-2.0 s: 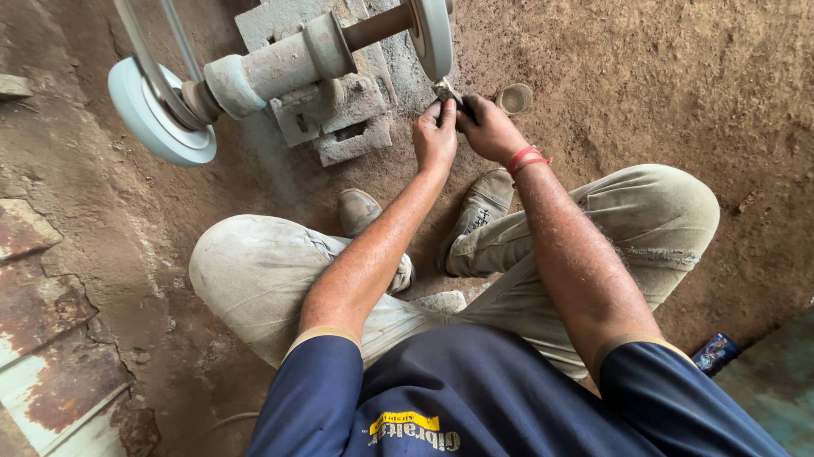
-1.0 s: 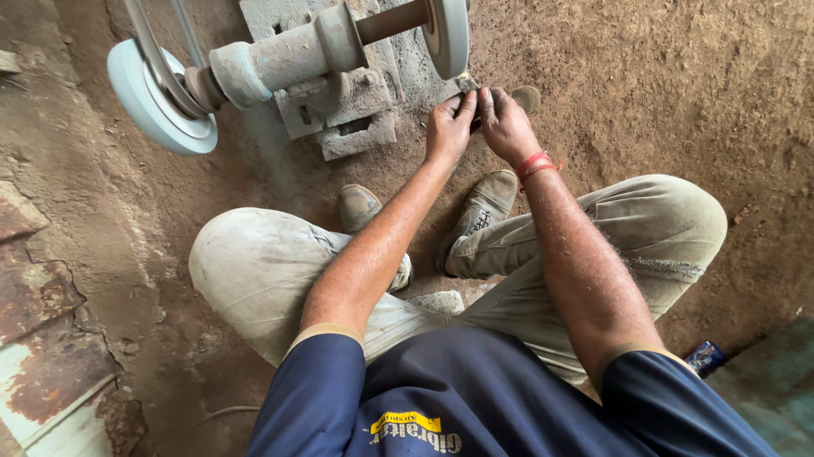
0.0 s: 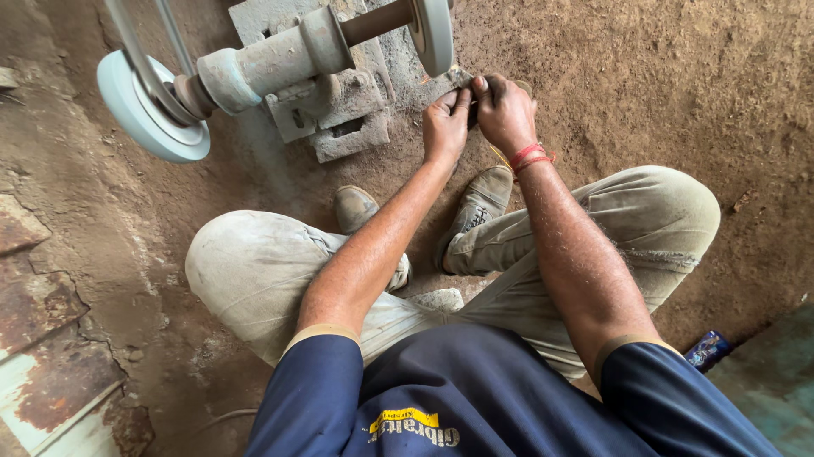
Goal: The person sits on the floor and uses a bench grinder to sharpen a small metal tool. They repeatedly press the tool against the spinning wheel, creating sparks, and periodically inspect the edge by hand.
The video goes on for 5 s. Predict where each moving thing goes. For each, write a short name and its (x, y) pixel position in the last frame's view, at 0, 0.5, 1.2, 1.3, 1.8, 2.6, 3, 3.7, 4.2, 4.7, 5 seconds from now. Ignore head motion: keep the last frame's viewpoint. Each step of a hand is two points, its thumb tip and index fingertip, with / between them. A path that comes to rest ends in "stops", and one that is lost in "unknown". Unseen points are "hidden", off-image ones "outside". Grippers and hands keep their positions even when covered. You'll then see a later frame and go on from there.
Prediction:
small metal tool bit: (463, 85) (464, 84) (465, 84) (465, 85) (462, 96) (430, 122) (329, 191) (266, 192) (267, 191) (295, 167) (378, 144)
left hand: (467, 90)/(477, 98) (468, 89)/(477, 103) (467, 89)/(477, 102) (468, 90)/(477, 100) (461, 110)/(471, 112) (442, 108)/(443, 124) (335, 177)/(342, 186) (268, 196)/(280, 187) (272, 191)/(271, 166) (292, 172)/(301, 166) (363, 150)/(365, 146)
right hand: (478, 79)/(476, 91) (478, 77)/(477, 88) (476, 77)/(480, 91) (478, 78)/(480, 91) (468, 104)/(469, 101) (439, 126)/(445, 132) (337, 215)/(335, 204) (286, 217)/(273, 203) (273, 214)/(269, 199) (305, 185)/(298, 168) (391, 132)/(384, 140)

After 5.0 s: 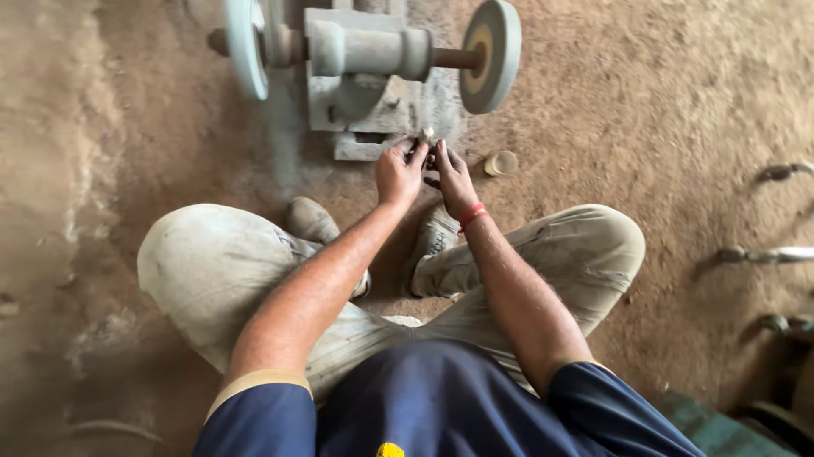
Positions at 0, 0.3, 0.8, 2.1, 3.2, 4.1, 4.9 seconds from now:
small metal tool bit: (429, 145) (470, 136) (490, 131) (484, 134) (485, 134) (485, 134) (487, 142)
left hand: (425, 141)/(423, 141) (473, 138)/(466, 138) (501, 132)/(496, 133) (492, 138)/(484, 145) (491, 140)/(482, 146) (490, 140)/(480, 148) (497, 146)/(497, 142)
right hand: (440, 140)/(424, 147) (481, 148)/(457, 149) (499, 143)/(481, 146) (503, 138)/(481, 158) (500, 144)/(477, 161) (500, 145)/(477, 162) (503, 146)/(484, 149)

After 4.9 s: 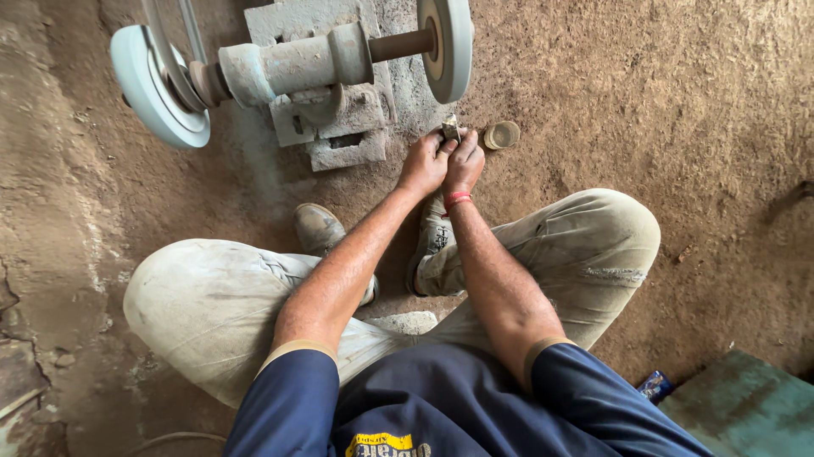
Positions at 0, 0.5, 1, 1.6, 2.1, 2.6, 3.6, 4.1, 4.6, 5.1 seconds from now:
small metal tool bit: (450, 132) (446, 124) (446, 123) (447, 123) (448, 121) (449, 120) (445, 120) (446, 132) (396, 167) (383, 202)
left hand: (455, 140)/(457, 133) (454, 135)/(451, 137) (453, 133)/(444, 143) (455, 130)/(447, 142) (454, 132)/(444, 143) (454, 132)/(445, 143) (453, 131)/(448, 140) (452, 141)/(450, 139) (409, 188)/(396, 154) (403, 228)/(369, 210)
right hand: (471, 131)/(455, 135) (469, 129)/(451, 137) (470, 129)/(455, 147) (472, 121)/(457, 143) (471, 129)/(455, 150) (471, 129)/(456, 148) (472, 127)/(459, 150) (467, 130)/(444, 139) (403, 147)/(402, 122) (347, 204)/(340, 168)

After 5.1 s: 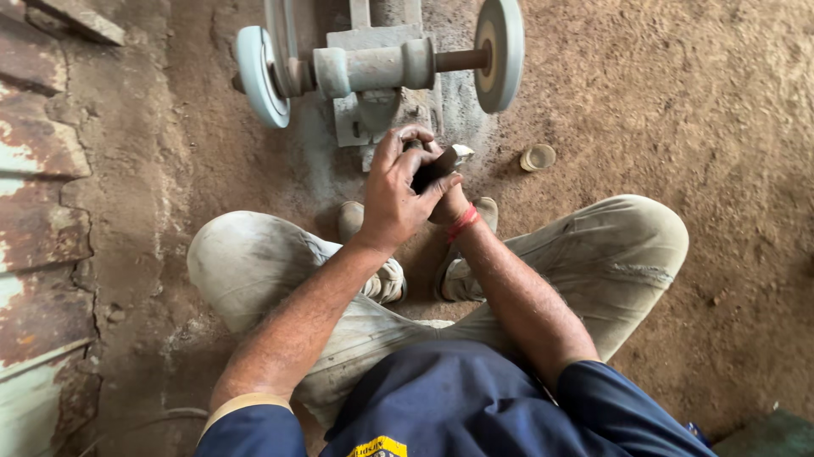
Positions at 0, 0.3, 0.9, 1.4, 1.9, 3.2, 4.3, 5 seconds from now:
small metal tool bit: (441, 165) (446, 176) (438, 171) (341, 152) (396, 163) (549, 150) (567, 132) (276, 163)
left hand: (458, 182)/(433, 160) (466, 188)/(434, 172) (457, 185)/(429, 163) (338, 150)/(359, 147) (383, 206)/(376, 207) (424, 236)/(414, 225) (461, 197)/(458, 168) (291, 160)/(300, 163)
right hand: (407, 169)/(405, 141) (404, 179)/(404, 148) (397, 188)/(392, 163) (354, 167)/(347, 170) (400, 174)/(405, 191) (541, 152)/(546, 148) (547, 162)/(567, 145) (279, 210)/(275, 197)

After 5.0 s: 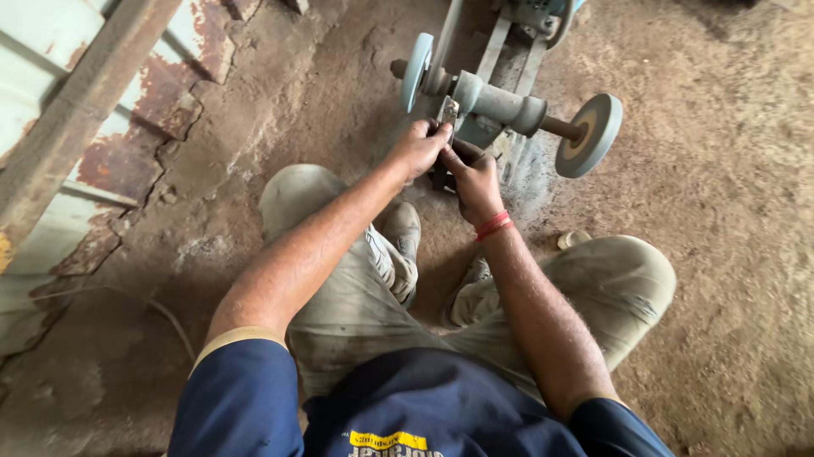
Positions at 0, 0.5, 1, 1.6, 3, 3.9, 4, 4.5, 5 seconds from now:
small metal tool bit: (446, 122) (416, 144) (414, 133) stops
left hand: (448, 128)/(445, 137) (429, 143)/(423, 155) (420, 141)/(413, 144) stops
right hand: (445, 148)/(438, 142) (421, 155)/(418, 154) (416, 137)/(417, 140) (415, 136)/(416, 136) (419, 152)/(418, 148) (414, 162)/(413, 160) stops

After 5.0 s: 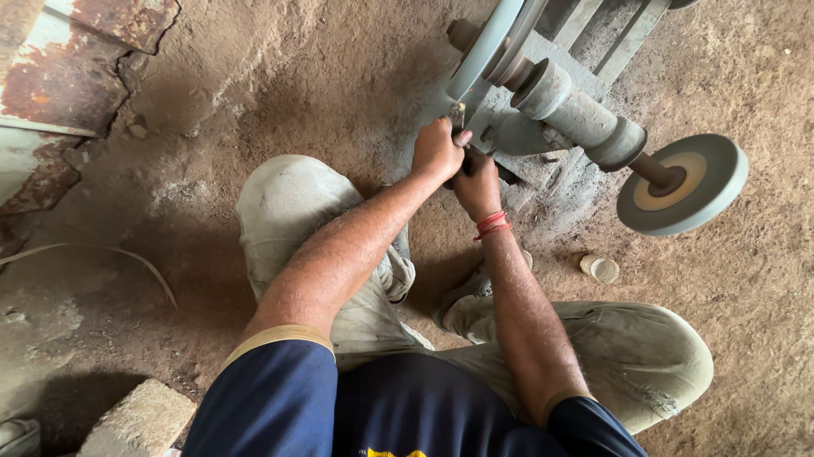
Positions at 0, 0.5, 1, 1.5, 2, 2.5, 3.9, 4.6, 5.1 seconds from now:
right hand: (452, 164)/(451, 158) (454, 164)/(452, 154) (456, 165)/(451, 155) (453, 165)/(449, 155) (451, 162)/(448, 155) (452, 162)/(450, 155) (453, 159)/(457, 148) (462, 153)/(466, 144) (450, 166)/(450, 157)

